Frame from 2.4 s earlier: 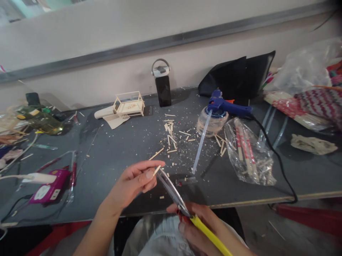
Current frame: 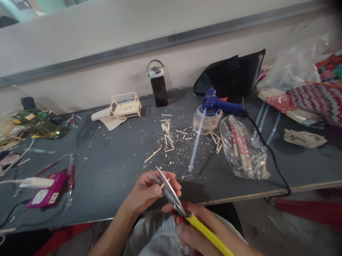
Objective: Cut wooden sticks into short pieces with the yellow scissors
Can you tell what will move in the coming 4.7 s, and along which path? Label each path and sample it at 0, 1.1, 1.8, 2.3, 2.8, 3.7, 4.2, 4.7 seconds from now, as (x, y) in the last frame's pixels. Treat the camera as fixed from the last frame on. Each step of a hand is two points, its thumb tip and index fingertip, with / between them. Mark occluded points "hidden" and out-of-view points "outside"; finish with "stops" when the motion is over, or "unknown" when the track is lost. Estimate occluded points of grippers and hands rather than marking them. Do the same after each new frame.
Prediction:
yellow and red handled scissors: (184, 214) (184, 214) (186, 212) (189, 210) (190, 207) (196, 203) (201, 198) (192, 210)
thin wooden stick: (164, 184) (164, 186) (168, 185) hidden hidden (170, 171) (162, 168) (153, 165)
left hand: (162, 190)/(173, 176) (164, 191)/(173, 177) (168, 188)/(176, 176) (171, 182)/(178, 177) (175, 184)/(180, 178) (172, 175)/(173, 169) (171, 177)/(176, 170) (155, 170)/(161, 160)
right hand: (172, 230)/(165, 213) (172, 228)/(166, 213) (175, 223)/(169, 221) (180, 224)/(175, 221) (183, 220)/(187, 230) (187, 209)/(177, 198) (191, 206)/(180, 197) (184, 221)/(175, 211)

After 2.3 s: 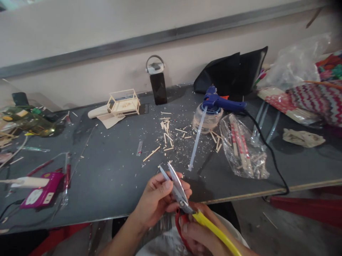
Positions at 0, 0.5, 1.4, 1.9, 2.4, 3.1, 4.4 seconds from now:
yellow and red handled scissors: (188, 210) (189, 207) (196, 203) (200, 198) (191, 210) (187, 214) (187, 213)
thin wooden stick: hidden hidden (169, 171) (161, 168) (152, 165) (154, 178) (165, 186)
left hand: (170, 182)/(177, 177) (175, 185)/(180, 178) (171, 175)/(172, 168) (170, 176)/(175, 170) (154, 170)/(160, 160) (155, 184)/(164, 176) (167, 192)/(174, 181)
right hand: (179, 225)/(174, 222) (182, 221)/(186, 231) (187, 209)/(176, 198) (190, 206)/(179, 197) (184, 222)/(174, 211) (175, 226)/(169, 214) (179, 222)/(169, 208)

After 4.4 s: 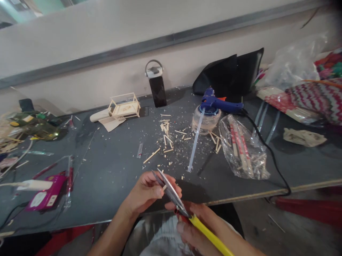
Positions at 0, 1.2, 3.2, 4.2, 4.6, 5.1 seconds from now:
yellow and red handled scissors: (186, 215) (187, 213) (178, 192) (194, 186) (200, 174) (181, 125)
left hand: (166, 193)/(173, 182) (168, 193)/(176, 184) (165, 166)/(168, 167) (162, 171)/(166, 169) (158, 153)/(158, 153) (147, 102)/(144, 97)
right hand: (178, 224)/(169, 209) (178, 220)/(176, 228) (172, 206)/(175, 206) (184, 198)/(179, 190) (186, 180)/(179, 171) (177, 131)/(167, 110)

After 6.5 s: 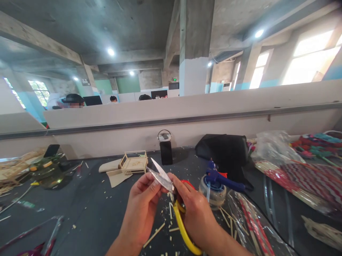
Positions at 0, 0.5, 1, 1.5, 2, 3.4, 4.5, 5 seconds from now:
yellow and red handled scissors: (175, 196) (174, 197) (174, 196) (176, 193) (174, 193) (175, 193) (181, 187) (175, 194)
thin wooden stick: hidden hidden hidden (157, 173) hidden hidden (150, 174) (149, 172)
left hand: (162, 180)/(159, 176) (164, 181)/(161, 179) (163, 179)/(162, 180) (158, 175)/(159, 178) (160, 178)/(161, 181) (159, 176)/(160, 180) (156, 174)/(156, 182) (155, 175)/(155, 176)
right hand: (177, 204)/(168, 175) (178, 203)/(166, 177) (176, 201)/(168, 176) (176, 197)/(166, 176) (180, 199)/(168, 174) (180, 197)/(167, 175) (179, 188)/(172, 175) (179, 198)/(166, 177)

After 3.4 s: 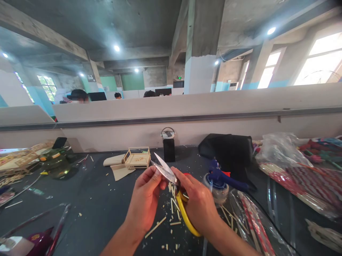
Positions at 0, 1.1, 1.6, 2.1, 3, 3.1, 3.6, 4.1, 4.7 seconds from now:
yellow and red handled scissors: (178, 188) (184, 182) (178, 188) (179, 189) (179, 188) (179, 188) (179, 189) (183, 183) (177, 188)
left hand: (163, 170)/(165, 174) (161, 167)/(160, 175) (160, 168)/(160, 169) (159, 169)/(161, 172) (158, 167)/(159, 170) (159, 168)/(160, 170) (159, 170)/(160, 172) (156, 164)/(157, 171) (157, 165)/(156, 167)
right hand: (183, 192)/(171, 170) (182, 183)/(176, 170) (182, 193)/(170, 172) (185, 194)/(172, 172) (183, 190)/(172, 171) (184, 190)/(172, 171) (185, 192)/(172, 172) (179, 184)/(172, 175) (178, 189)/(169, 173)

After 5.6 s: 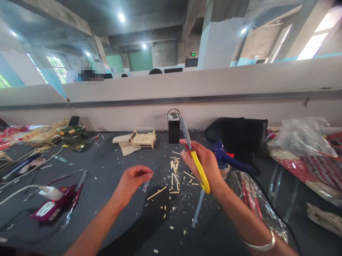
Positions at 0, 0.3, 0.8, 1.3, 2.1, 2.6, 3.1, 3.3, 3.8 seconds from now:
yellow and red handled scissors: (192, 150) (193, 149) (191, 152) (186, 156) (177, 166) (176, 168) (174, 167) (174, 169) (174, 165)
left hand: (154, 175)/(153, 173) (153, 203)/(156, 204) (155, 210)/(158, 212) (165, 206)/(167, 211) (165, 150)/(164, 150) (165, 149)/(163, 149) (163, 150)/(161, 148) (162, 150)/(160, 150) (162, 145)/(162, 149)
right hand: (183, 152)/(180, 143) (183, 153)/(180, 144) (181, 156)/(178, 145) (178, 159)/(174, 148) (182, 172)/(172, 152) (182, 174)/(173, 152) (176, 174)/(169, 154) (177, 174)/(169, 155) (177, 170)/(168, 153)

